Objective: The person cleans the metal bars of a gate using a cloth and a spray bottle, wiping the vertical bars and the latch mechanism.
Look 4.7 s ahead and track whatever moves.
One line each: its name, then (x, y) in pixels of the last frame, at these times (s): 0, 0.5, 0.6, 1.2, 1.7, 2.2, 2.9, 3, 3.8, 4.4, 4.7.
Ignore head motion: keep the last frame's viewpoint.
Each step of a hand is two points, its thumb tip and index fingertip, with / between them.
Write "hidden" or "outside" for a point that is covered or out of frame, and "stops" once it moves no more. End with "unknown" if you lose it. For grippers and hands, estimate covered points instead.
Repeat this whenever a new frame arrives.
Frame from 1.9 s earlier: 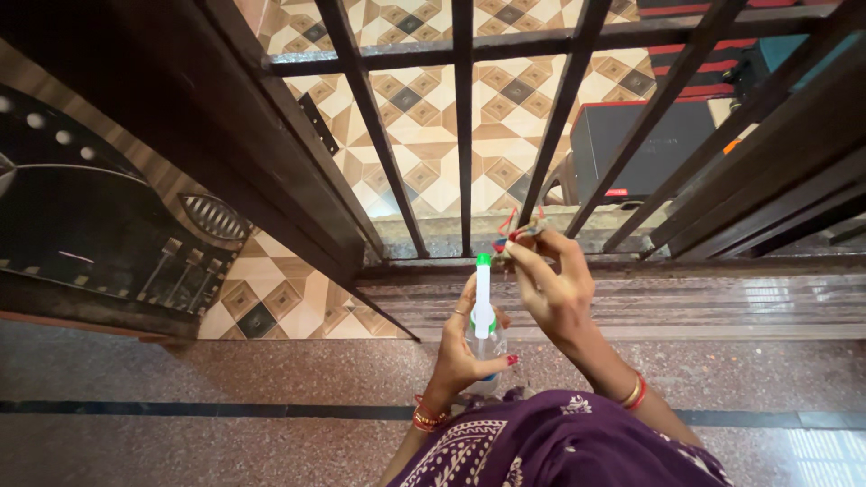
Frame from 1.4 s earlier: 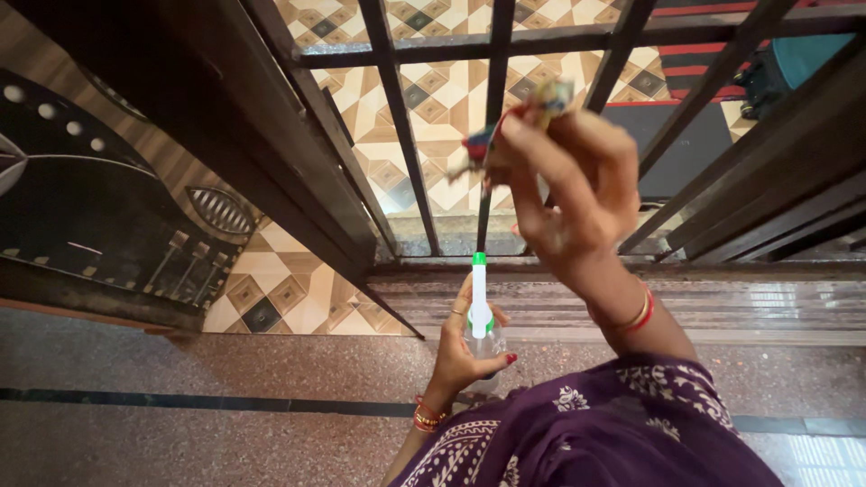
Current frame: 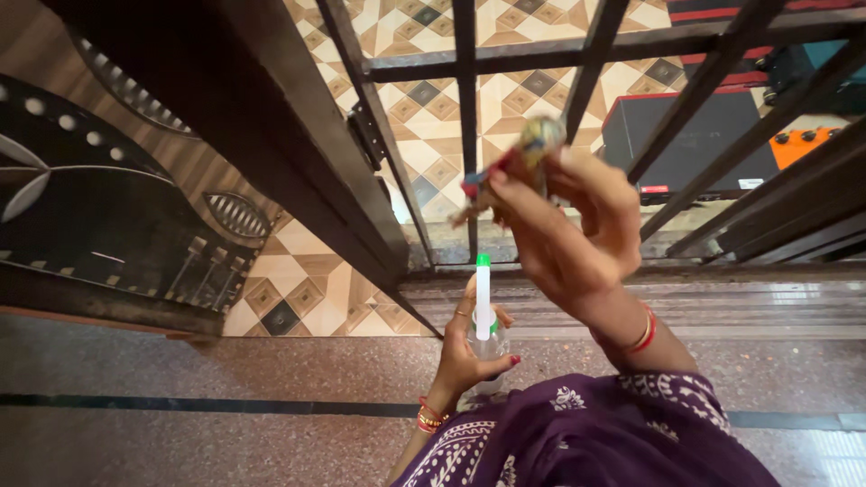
clear spray bottle with white and green trigger head: (484, 325) (477, 326) (477, 325) (494, 323) (511, 334) (513, 330) stops
crumpled multicoloured cloth: (511, 168) (495, 157) (495, 182) (504, 224) (672, 178) (652, 157) (590, 240) (592, 241) (635, 178) (586, 240) (591, 246)
left hand: (518, 356)/(482, 273) (510, 359)/(475, 274) (510, 359)/(479, 274) (527, 354)/(495, 279) (543, 366)/(507, 282) (547, 366)/(510, 282) (552, 360)/(521, 273) stops
right hand: (490, 191)/(494, 176) (490, 186)/(485, 161) (500, 212)/(487, 187) (518, 267)/(495, 236) (672, 193)/(680, 184) (636, 174)/(642, 163) (592, 256)/(589, 238) (591, 257)/(590, 240) (638, 199)/(635, 175) (593, 259)/(582, 239) (592, 263)/(589, 246)

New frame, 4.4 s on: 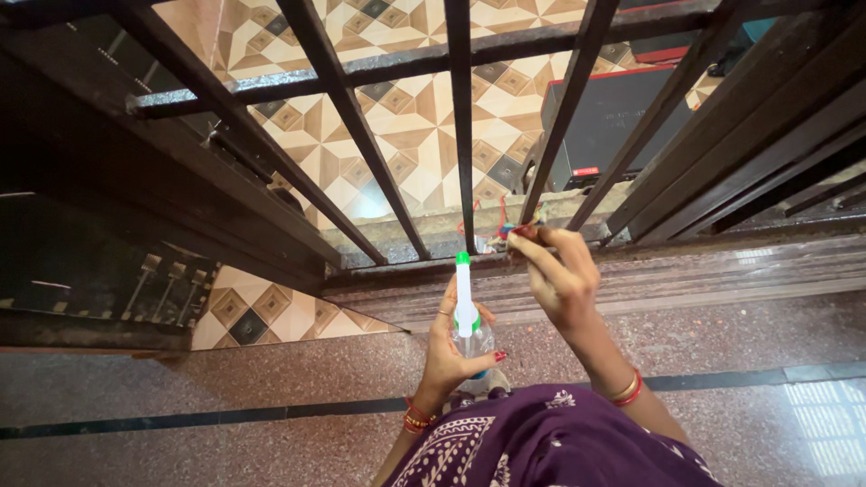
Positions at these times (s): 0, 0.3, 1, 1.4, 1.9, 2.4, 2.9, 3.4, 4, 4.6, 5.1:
crumpled multicoloured cloth: (520, 233) (526, 238) (694, 155) (618, 168) (559, 228) (556, 235) (552, 246) (532, 247) (549, 247) (529, 245) (505, 239)
left hand: (502, 353)/(461, 272) (501, 353)/(462, 271) (502, 353)/(463, 273) (505, 353)/(463, 272) (503, 349)/(468, 269) (496, 349)/(458, 270) (494, 349)/(471, 265) (498, 349)/(472, 265) (495, 342)/(471, 257) (498, 347)/(479, 258) (492, 359)/(482, 268)
right hand: (529, 250)/(515, 233) (529, 254)/(523, 239) (683, 167)/(715, 155) (622, 173)/(608, 166) (562, 245)/(557, 226) (558, 248)/(548, 232) (560, 259)/(547, 238) (547, 268)/(536, 241) (568, 259)/(561, 229) (535, 263)/(524, 245) (516, 273)/(499, 240)

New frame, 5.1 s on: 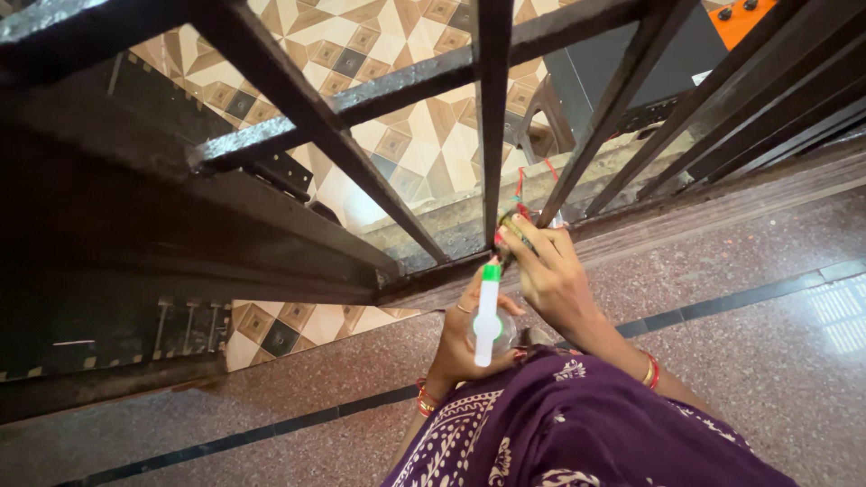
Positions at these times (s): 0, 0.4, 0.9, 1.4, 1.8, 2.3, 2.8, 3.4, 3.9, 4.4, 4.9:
clear spray bottle with white and green trigger head: (489, 325) (481, 331) (466, 323) (474, 324) (477, 328) (480, 331) (481, 327) (486, 325) (485, 322) (483, 329) (478, 331)
crumpled multicoloured cloth: (511, 227) (511, 225) (519, 243) (569, 198) (541, 215) (510, 210) (558, 220) (549, 205) (568, 209) (545, 216) (530, 228)
left hand: (519, 354)/(493, 262) (514, 357)/(499, 265) (498, 341)/(460, 255) (510, 342)/(460, 259) (512, 344)/(462, 263) (512, 350)/(468, 272) (513, 349)/(478, 273) (519, 345)/(479, 265) (515, 343)/(478, 266) (520, 348)/(477, 274) (513, 348)/(470, 275)
right hand: (528, 260)/(505, 230) (519, 265)/(500, 228) (536, 269)/(520, 249) (585, 217)/(572, 193) (556, 230)/(541, 209) (517, 227)/(504, 198) (567, 217)/(560, 198) (556, 216)/(545, 190) (581, 235)/(568, 207) (555, 230)/(547, 201) (540, 237)/(531, 216)

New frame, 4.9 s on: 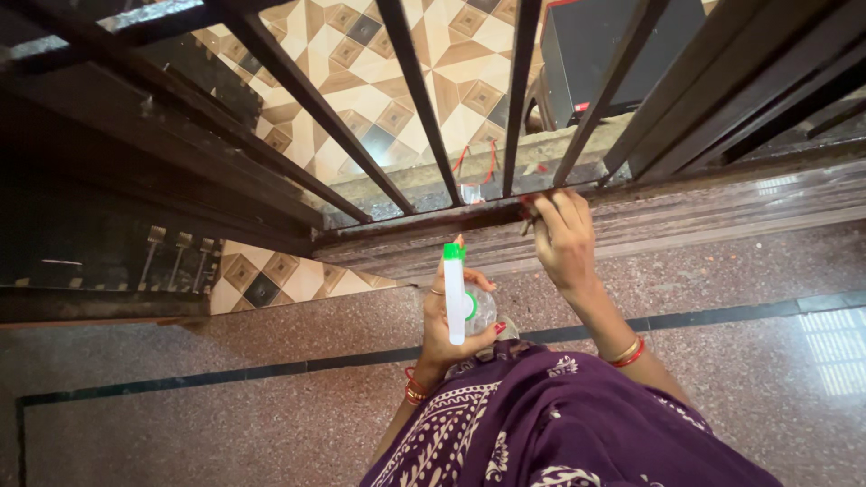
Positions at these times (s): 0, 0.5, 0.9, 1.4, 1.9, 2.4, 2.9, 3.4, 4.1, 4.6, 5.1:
clear spray bottle with white and green trigger head: (465, 304) (463, 307) (445, 310) (463, 298) (472, 297) stops
crumpled multicoloured cloth: (532, 208) (458, 225) (414, 232) (558, 206) (515, 212) (523, 211) (615, 199) (593, 179) (655, 156) (707, 19) (625, 123)
left hand: (498, 324)/(465, 247) (495, 330)/(461, 252) (478, 329)/(447, 268) (492, 319)/(471, 266) (502, 319)/(486, 263) (502, 321)/(482, 259) (504, 322)/(484, 252) (502, 325)/(481, 263) (501, 324)/(471, 248) (502, 327)/(486, 272) (502, 325)/(479, 258)
right hand: (541, 219)/(535, 196) (467, 247)/(458, 224) (425, 251)/(405, 226) (563, 214)/(551, 195) (527, 222)/(514, 207) (542, 226)/(522, 202) (632, 214)/(626, 191) (606, 189)/(589, 165) (679, 157)/(672, 137) (718, 3)/outside (632, 130)/(649, 94)

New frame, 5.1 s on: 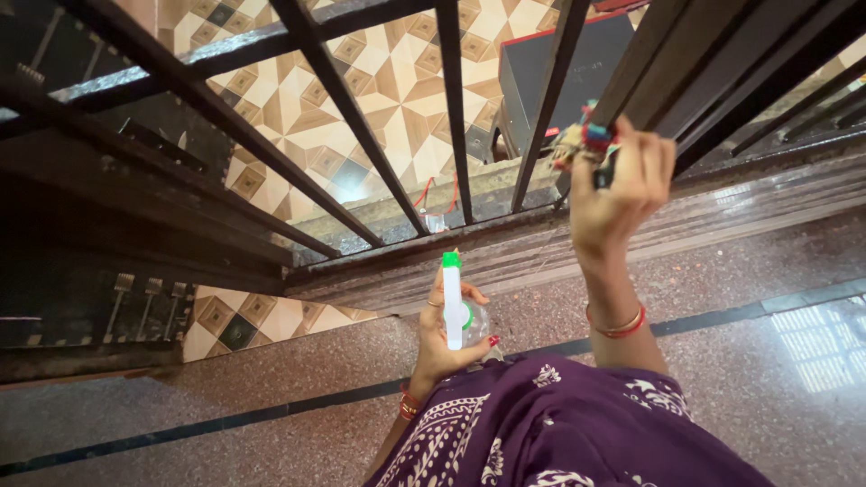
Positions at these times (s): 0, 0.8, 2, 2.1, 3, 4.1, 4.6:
crumpled multicoloured cloth: (587, 143) (562, 208) (576, 194) (575, 196) (587, 176) (581, 192) (582, 200)
left hand: (489, 339)/(464, 275) (492, 337)/(455, 258) (486, 335)/(466, 283) (489, 335)/(465, 278) (473, 341)/(449, 269) (477, 334)/(458, 279) (478, 334)/(453, 270)
right hand: (594, 149)/(606, 117) (569, 213)/(576, 187) (590, 194)/(594, 164) (589, 198)/(592, 169) (595, 175)/(596, 159) (580, 192)/(580, 165) (588, 207)/(582, 192)

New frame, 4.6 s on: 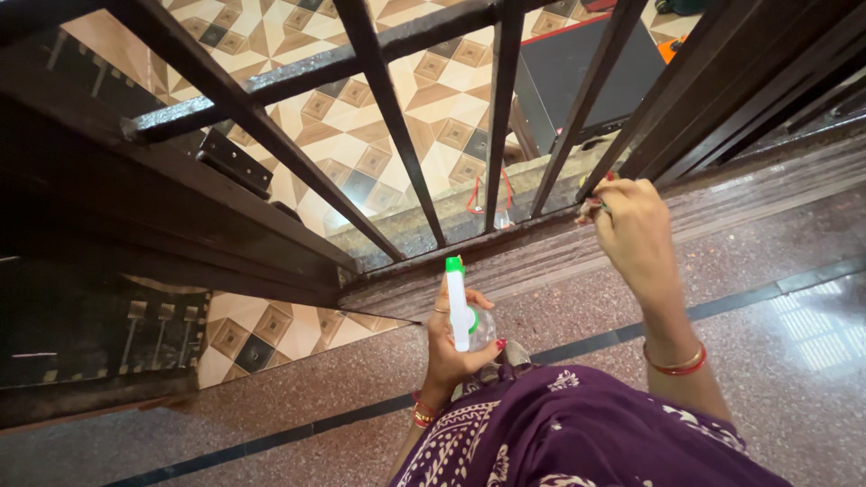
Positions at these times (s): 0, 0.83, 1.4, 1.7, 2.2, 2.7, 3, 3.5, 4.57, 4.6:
crumpled multicoloured cloth: (593, 200) (751, 90) (632, 128) (589, 188) (550, 225) (619, 123) (603, 89) (550, 188) (763, 45) (766, 33)
left hand: (498, 341)/(468, 278) (497, 343)/(473, 285) (496, 344)/(476, 294) (493, 344)/(473, 288) (493, 345)/(474, 292) (491, 346)/(467, 289) (490, 345)/(466, 292) (493, 344)/(469, 286) (491, 345)/(454, 272) (490, 345)/(453, 272)
right hand: (600, 207)/(592, 192) (734, 119)/(773, 78) (636, 136)/(620, 127) (590, 205)/(581, 186) (561, 232)/(552, 210) (633, 130)/(635, 108) (603, 80)/(614, 57) (554, 193)/(549, 179) (762, 47)/(798, 7) (775, 39)/outside

